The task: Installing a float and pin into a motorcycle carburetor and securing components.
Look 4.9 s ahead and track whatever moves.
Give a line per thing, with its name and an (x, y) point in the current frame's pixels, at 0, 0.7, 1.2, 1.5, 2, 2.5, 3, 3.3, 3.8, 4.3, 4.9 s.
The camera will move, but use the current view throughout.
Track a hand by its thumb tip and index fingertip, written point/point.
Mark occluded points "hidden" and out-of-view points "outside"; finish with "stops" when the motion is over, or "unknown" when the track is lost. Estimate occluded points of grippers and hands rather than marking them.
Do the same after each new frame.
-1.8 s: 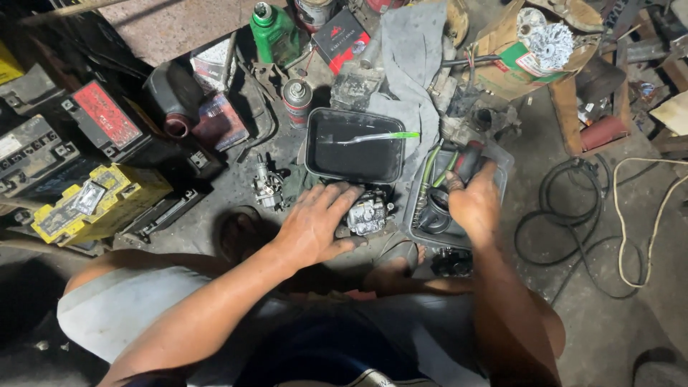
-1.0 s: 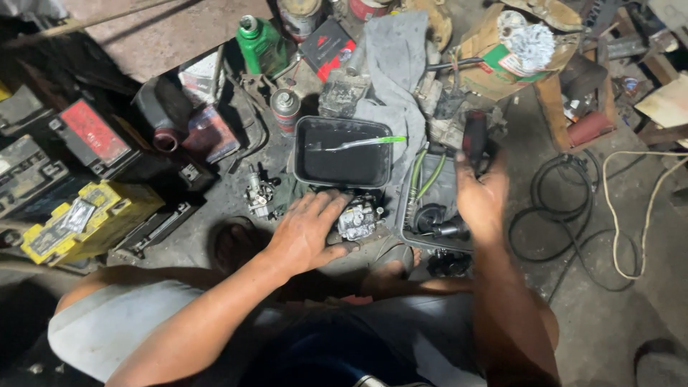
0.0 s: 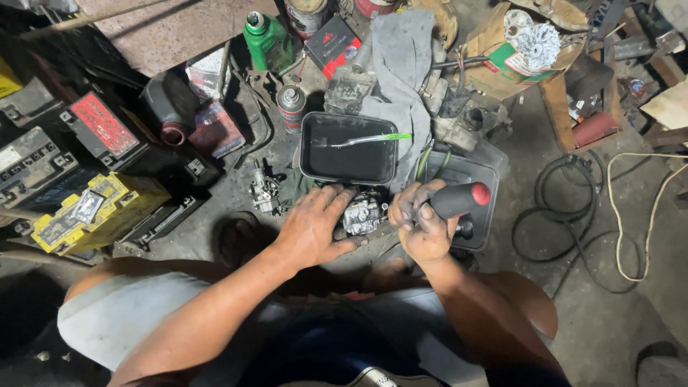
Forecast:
black and red screwdriver: (449, 202) (414, 241) (423, 244) (415, 241) (415, 232) (416, 233) (415, 229) (412, 238) (406, 229) stops
right hand: (422, 206)/(420, 208) (396, 263)/(388, 240) (436, 267)/(423, 251) (421, 265)/(408, 255) (438, 247)/(415, 252) (413, 263)/(414, 217) (415, 245)/(420, 229) (417, 263)/(417, 261) (447, 242)/(439, 231) (418, 242)/(421, 252) (437, 247)/(413, 247)

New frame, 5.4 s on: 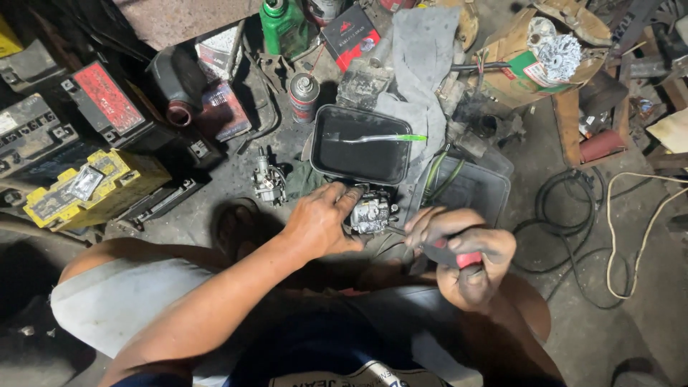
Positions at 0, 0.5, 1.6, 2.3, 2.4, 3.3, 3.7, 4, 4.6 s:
black and red screwdriver: (439, 249) (432, 248) stops
right hand: (479, 276)/(450, 252) (471, 277)/(444, 245) (440, 269)/(440, 250) (433, 267)/(442, 238) (435, 267)/(441, 239) (431, 264)/(451, 231) (431, 270)/(450, 232) (443, 270)/(446, 250) (424, 273)/(442, 244)

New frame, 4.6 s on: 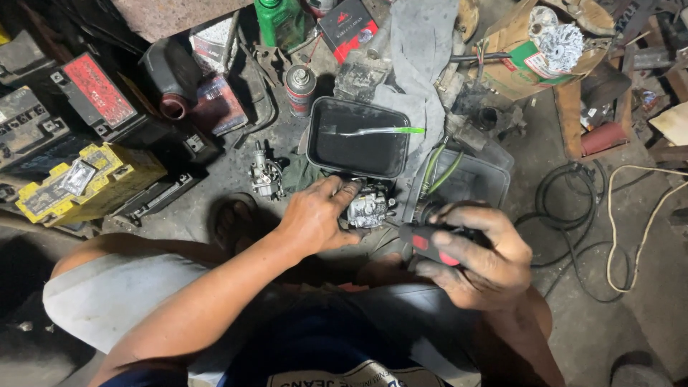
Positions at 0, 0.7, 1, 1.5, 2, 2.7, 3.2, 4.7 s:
right hand: (420, 266)/(439, 236) (416, 260)/(441, 230) (417, 260)/(435, 217) (409, 264)/(443, 219) (423, 258)/(449, 227) (424, 265)/(446, 221) (419, 254)/(451, 216) (410, 239)/(418, 212)

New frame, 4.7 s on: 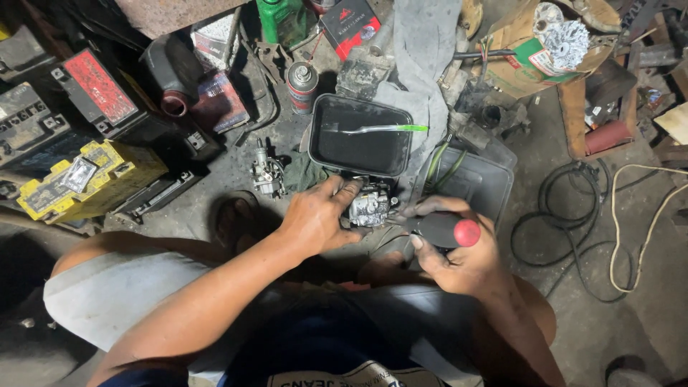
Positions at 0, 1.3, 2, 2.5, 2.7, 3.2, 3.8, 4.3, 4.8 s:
black and red screwdriver: (435, 228) (415, 184) (394, 193) (387, 196) (380, 193) (388, 187) (389, 191) (395, 193) (380, 191)
right hand: (413, 237)/(422, 209) (385, 187)/(400, 165) (366, 197)/(401, 173) (392, 235)/(393, 183) (411, 205)/(385, 196) (416, 204)/(402, 174) (389, 205)/(399, 165) (403, 208)/(408, 170) (388, 207)/(388, 173)

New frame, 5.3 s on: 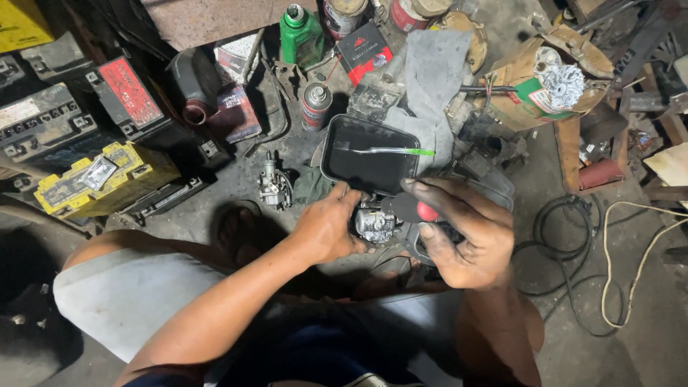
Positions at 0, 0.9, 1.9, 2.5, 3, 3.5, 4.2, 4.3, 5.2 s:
black and red screwdriver: (405, 206) (399, 208) (393, 214) (397, 209) (401, 213) (400, 209) (401, 211) (396, 209) (400, 205)
right hand: (418, 220)/(412, 190) (408, 222)/(414, 190) (392, 233)/(401, 193) (402, 225)/(414, 184) (413, 226)/(414, 189) (402, 226)/(412, 181) (402, 225)/(413, 186) (397, 223)/(406, 186) (395, 217)/(412, 175)

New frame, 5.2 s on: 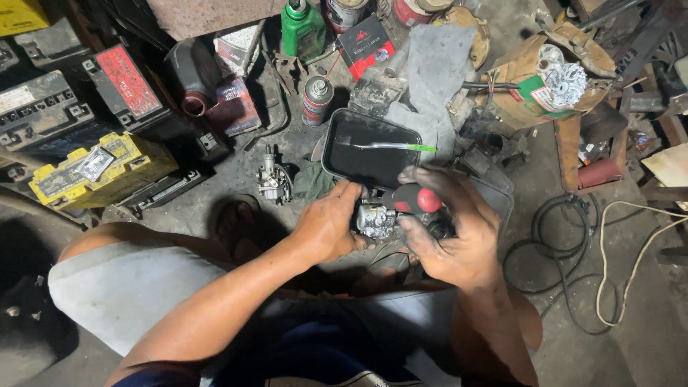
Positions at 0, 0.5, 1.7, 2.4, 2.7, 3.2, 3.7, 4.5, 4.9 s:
black and red screwdriver: (405, 200) (405, 197) (409, 199) (417, 192) (414, 197) (406, 188) (403, 191) (446, 175) (427, 180)
right hand: (400, 212)/(418, 170) (410, 208)/(422, 168) (419, 209)/(427, 170) (409, 203)/(442, 150) (405, 210)/(428, 160) (400, 200)/(408, 160) (391, 203)/(393, 173) (415, 189)/(427, 165) (415, 199)/(418, 185)

